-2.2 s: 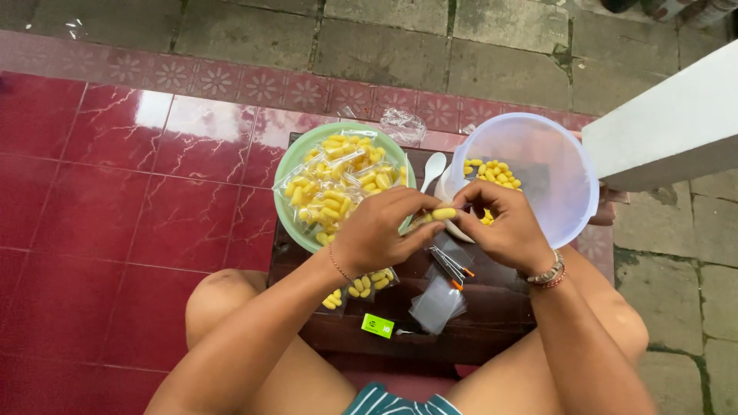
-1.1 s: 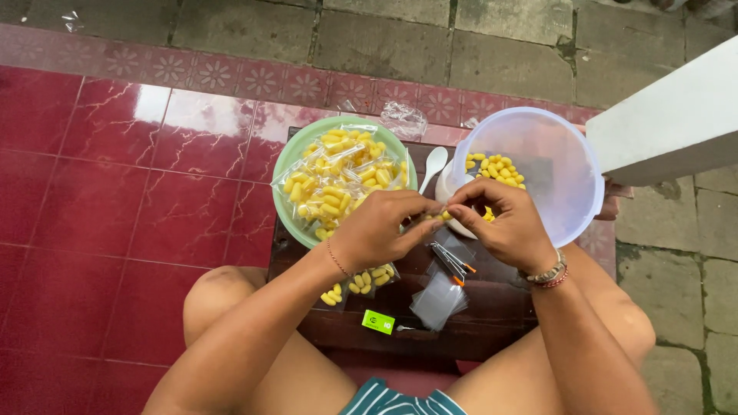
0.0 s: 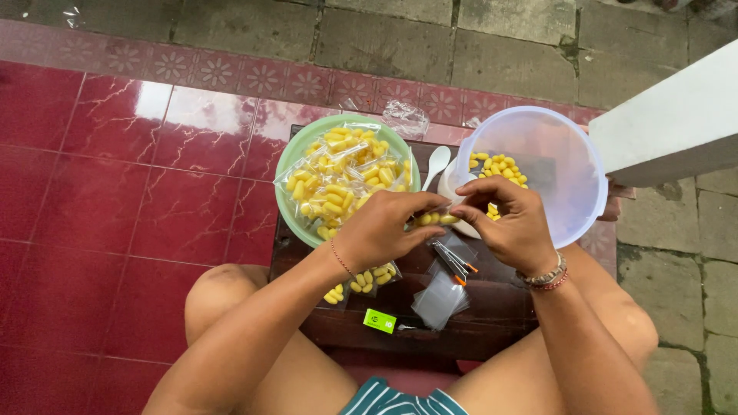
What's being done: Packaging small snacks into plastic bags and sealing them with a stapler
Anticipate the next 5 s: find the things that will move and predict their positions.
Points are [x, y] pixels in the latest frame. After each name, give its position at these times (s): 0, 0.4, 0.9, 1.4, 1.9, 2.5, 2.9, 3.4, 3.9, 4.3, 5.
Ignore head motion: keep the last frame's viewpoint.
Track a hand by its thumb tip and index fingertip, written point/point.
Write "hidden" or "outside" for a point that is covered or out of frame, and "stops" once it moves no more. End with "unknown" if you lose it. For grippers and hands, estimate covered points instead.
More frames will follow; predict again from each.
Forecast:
small clear bag of yellow snacks: [436, 218] [434, 205] [438, 216] [440, 216] [441, 217] [446, 216] [447, 216] [445, 208] [445, 207] [447, 202] [444, 209]
left hand: [444, 230]/[450, 202] [440, 216]/[445, 192] [444, 230]/[453, 198] [445, 230]/[452, 193] [451, 235]/[452, 190] [444, 212]/[441, 195] [441, 201]/[443, 194] [437, 198]/[439, 195] [436, 203]/[437, 195] [434, 198]/[434, 193] [432, 198]/[429, 194]
right hand: [456, 209]/[462, 190] [453, 216]/[459, 178] [455, 210]/[460, 181] [458, 211]/[461, 178] [457, 211]/[459, 179] [460, 214]/[461, 189] [466, 206]/[466, 198] [469, 204]/[472, 197] [467, 207]/[473, 200] [469, 206]/[474, 200] [473, 203]/[485, 201]

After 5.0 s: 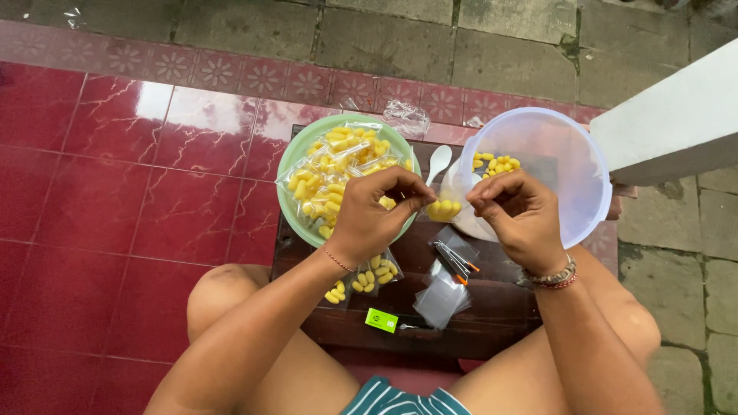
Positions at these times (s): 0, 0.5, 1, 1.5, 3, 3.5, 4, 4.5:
small clear bag of yellow snacks: [444, 206] [444, 202] [444, 193] [441, 199] [443, 189] [444, 194] [443, 207] [441, 202]
left hand: [433, 195]/[430, 191] [431, 190]/[434, 182] [425, 185]/[431, 187] [424, 191]/[431, 187] [426, 183]/[434, 186] [427, 186]/[432, 191] [449, 216]/[451, 192] [439, 205]/[441, 191]
right hand: [473, 200]/[485, 198] [471, 200]/[478, 188] [468, 197]/[472, 183] [466, 202]/[469, 191] [462, 189]/[461, 188] [460, 192]/[458, 196] [466, 202]/[478, 192] [470, 198]/[474, 194]

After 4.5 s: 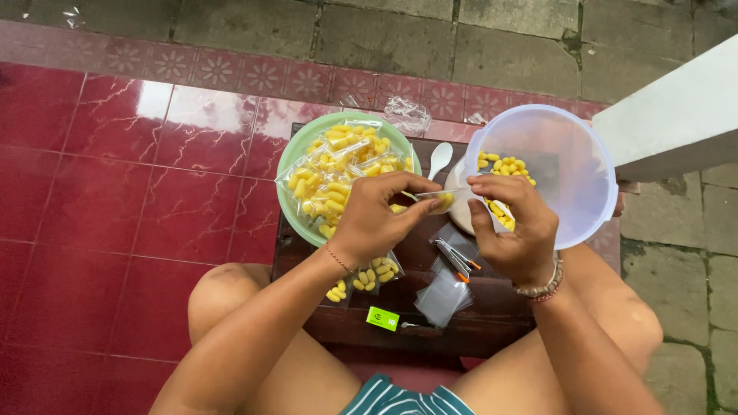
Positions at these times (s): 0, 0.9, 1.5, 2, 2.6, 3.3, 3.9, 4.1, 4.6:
small clear bag of yellow snacks: [439, 199] [411, 178] [422, 192] [433, 209] [437, 207] stops
metal stapler with orange tips: [457, 258] [444, 243] [481, 219] [485, 180] [479, 180] [483, 179] [485, 179] [485, 181] [487, 185]
left hand: [438, 202]/[439, 189] [408, 179]/[406, 165] [425, 194]/[423, 180] [438, 211]/[436, 196] [442, 208]/[440, 192] [443, 209]/[441, 194] [444, 210]/[441, 196] stops
right hand: [469, 195]/[472, 191] [457, 257]/[463, 248] [490, 248]/[461, 205] [459, 212]/[466, 167] [445, 231]/[455, 171] [447, 228]/[461, 175] [446, 224]/[462, 179] [445, 226]/[462, 182] [447, 225]/[463, 189]

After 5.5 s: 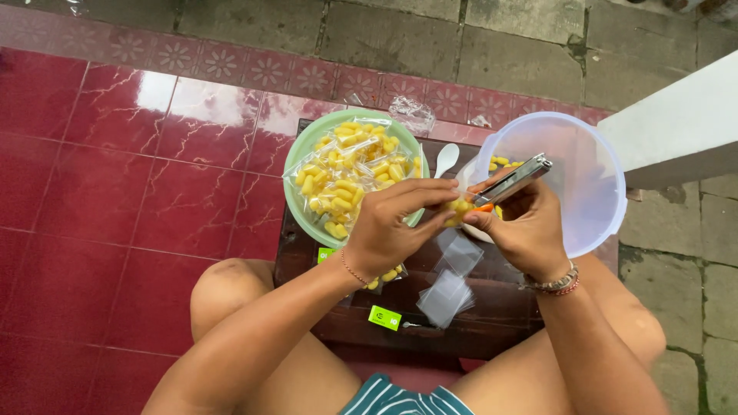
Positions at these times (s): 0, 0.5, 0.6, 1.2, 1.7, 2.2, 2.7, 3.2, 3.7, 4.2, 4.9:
small clear bag of yellow snacks: [459, 209] [465, 211] [462, 211] [465, 215] [464, 212] [464, 213] [463, 212] [463, 212] [465, 211] [467, 211] [405, 156]
left hand: [455, 210]/[460, 196] [467, 213]/[479, 195] [466, 216]/[471, 189] [466, 216]/[475, 199] [467, 216]/[474, 197] [465, 214]/[471, 195] [468, 215]/[473, 196] [465, 214]/[473, 197] [465, 214]/[475, 199] [464, 213]/[475, 200] [395, 160]/[398, 125]
right hand: [466, 219]/[488, 188] [462, 221]/[485, 186] [461, 224]/[486, 188] [463, 218]/[486, 184] [463, 219]/[488, 184] [465, 224]/[487, 182] [464, 220]/[486, 184] [459, 219]/[483, 185] [459, 221]/[482, 188] [463, 219]/[487, 189] [482, 203]/[501, 173]

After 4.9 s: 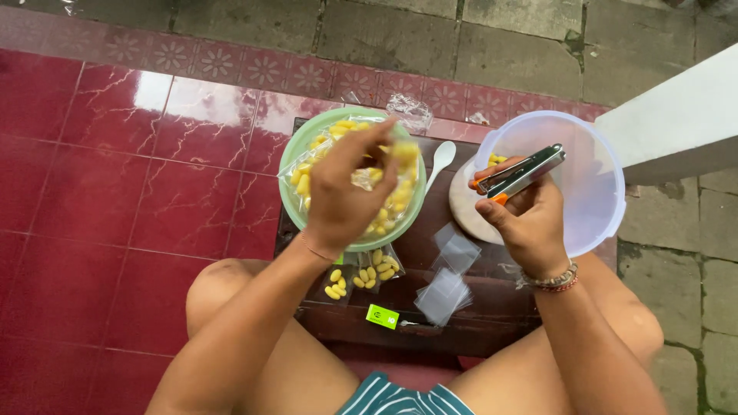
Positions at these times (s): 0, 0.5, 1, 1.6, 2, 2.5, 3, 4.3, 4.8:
metal stapler with orange tips: [520, 174] [514, 177] [503, 187] [430, 264] [444, 263] [441, 262] hidden [445, 272] [445, 272]
small clear bag of yellow snacks: [366, 277] [366, 277] [366, 277] [366, 277] [366, 277] [366, 277] [366, 277] [439, 211] [438, 215]
left hand: [392, 157]/[394, 122] [360, 152]/[367, 136] [374, 153]/[378, 149] [371, 140]/[367, 147] [376, 143]/[365, 150] [374, 138]/[384, 131] [378, 142]/[382, 134] [451, 220]/[451, 204] [453, 220]/[451, 206]
right hand: [480, 200]/[498, 170] [473, 208]/[495, 174] [455, 220]/[483, 183] [440, 287]/[431, 254] [452, 298]/[460, 261] [444, 288]/[457, 262] [382, 262]/[392, 254] [472, 219]/[477, 205] [459, 216]/[466, 209]

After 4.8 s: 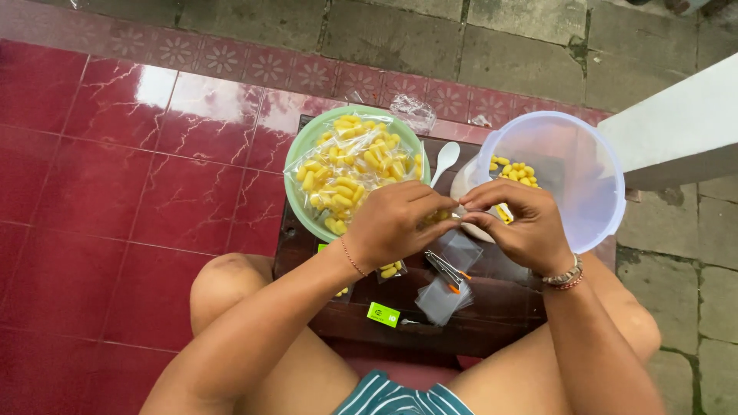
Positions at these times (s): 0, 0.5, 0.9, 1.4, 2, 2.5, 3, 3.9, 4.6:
small clear bag of yellow snacks: [442, 214] [443, 212] [435, 211] [443, 212] [444, 215] [434, 210] [460, 216] stops
left hand: [456, 220]/[454, 205] [453, 221]/[449, 200] [451, 222]/[448, 202] [453, 221]/[447, 200] [442, 203]/[442, 198] [457, 216]/[457, 188] [460, 212]/[458, 198] [450, 203]/[449, 193] [443, 197]/[437, 188]
right hand: [462, 216]/[469, 209] [462, 210]/[469, 208] [461, 210]/[470, 207] [471, 209]/[480, 202] [468, 210]/[475, 202] [477, 221]/[475, 176] [473, 208]/[477, 207] [475, 206]/[483, 190] [477, 204]/[484, 194]

